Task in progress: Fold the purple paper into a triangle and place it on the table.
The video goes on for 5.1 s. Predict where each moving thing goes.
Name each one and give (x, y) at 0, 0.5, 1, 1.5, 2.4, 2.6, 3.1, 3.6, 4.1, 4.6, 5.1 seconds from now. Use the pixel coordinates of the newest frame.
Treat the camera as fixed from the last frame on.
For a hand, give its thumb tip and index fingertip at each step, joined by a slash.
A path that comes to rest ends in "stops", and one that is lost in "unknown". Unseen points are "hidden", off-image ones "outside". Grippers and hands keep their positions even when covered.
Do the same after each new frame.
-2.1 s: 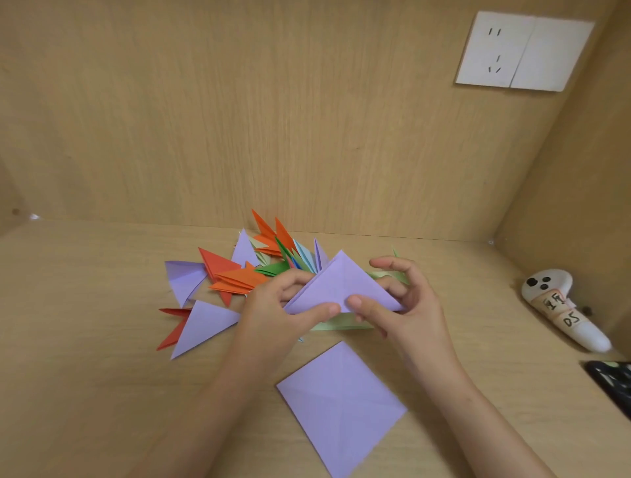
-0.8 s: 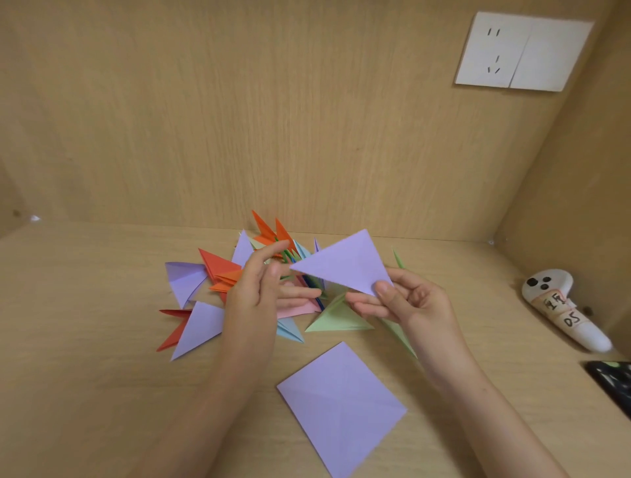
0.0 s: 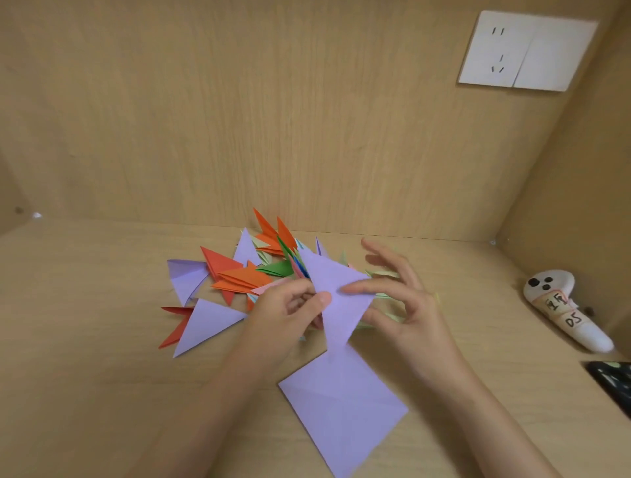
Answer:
folded purple paper triangle: (337, 295) (352, 282) (353, 292) (344, 278) (307, 315) (301, 316) (301, 318) (302, 319) (305, 321) stops
purple origami paper sheet: (343, 405) (343, 405) (343, 405) (343, 405) (343, 405) (347, 405) (348, 394) (349, 354) (327, 308) (330, 287) (346, 294)
left hand: (326, 294)/(326, 312) (350, 304)/(347, 312) (340, 309)/(343, 322) (324, 289)/(332, 300) (294, 289)/(306, 289) (290, 291)/(303, 290) (295, 292)/(301, 282) (356, 312)/(349, 311) (307, 281)/(312, 284) (313, 281)/(320, 289) (346, 317)/(335, 287)
right hand: (354, 308)/(340, 292) (355, 296)/(366, 280) (344, 312)/(351, 322) (351, 302)/(351, 320) (322, 381)/(317, 345) (324, 384)/(321, 350) (327, 354)/(342, 345) (345, 309)/(354, 309) (336, 335)/(335, 270) (344, 313)/(334, 302) (347, 303)/(357, 288)

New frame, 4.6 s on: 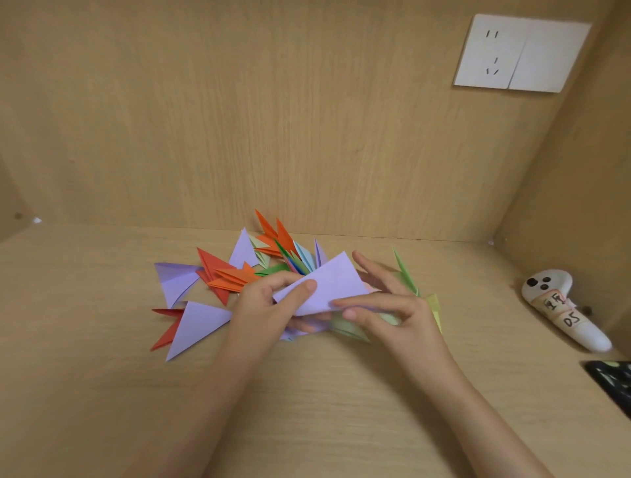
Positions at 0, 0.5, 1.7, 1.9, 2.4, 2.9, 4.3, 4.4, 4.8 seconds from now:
purple origami paper sheet: (327, 290) (344, 296) (323, 280) (318, 275) (342, 301) (370, 269) (354, 279) (350, 283) (352, 306)
left hand: (312, 283)/(318, 291) (345, 319)/(333, 289) (329, 300)/(322, 288) (320, 294)/(313, 282) (335, 318)/(326, 307) (290, 269)/(291, 262) (334, 296)/(334, 281) (336, 303)/(333, 282) (331, 298)/(325, 270)
right hand: (342, 315)/(332, 304) (346, 304)/(355, 290) (362, 294)/(362, 306) (387, 278)/(383, 286) (349, 313)/(364, 324) (371, 284)/(371, 291) (350, 297)/(363, 293) (349, 300)/(367, 285) (332, 317)/(342, 280)

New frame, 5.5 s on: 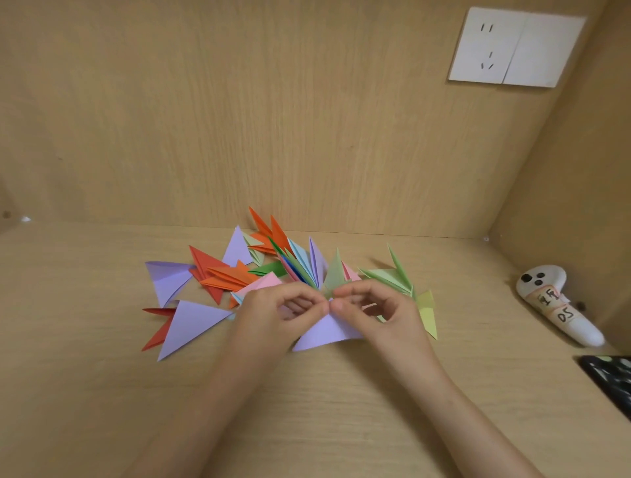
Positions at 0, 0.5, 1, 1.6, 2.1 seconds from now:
purple origami paper sheet: (328, 331) (345, 320) (344, 295) (332, 298) (323, 337)
left hand: (327, 306)/(331, 305) (331, 308)/(331, 311) (307, 296)/(311, 303) (291, 287)/(293, 298) (298, 288)/(298, 299)
right hand: (331, 304)/(333, 300) (348, 288)/(351, 295) (355, 287)/(358, 282) (358, 302)/(360, 307) (341, 315)/(354, 329)

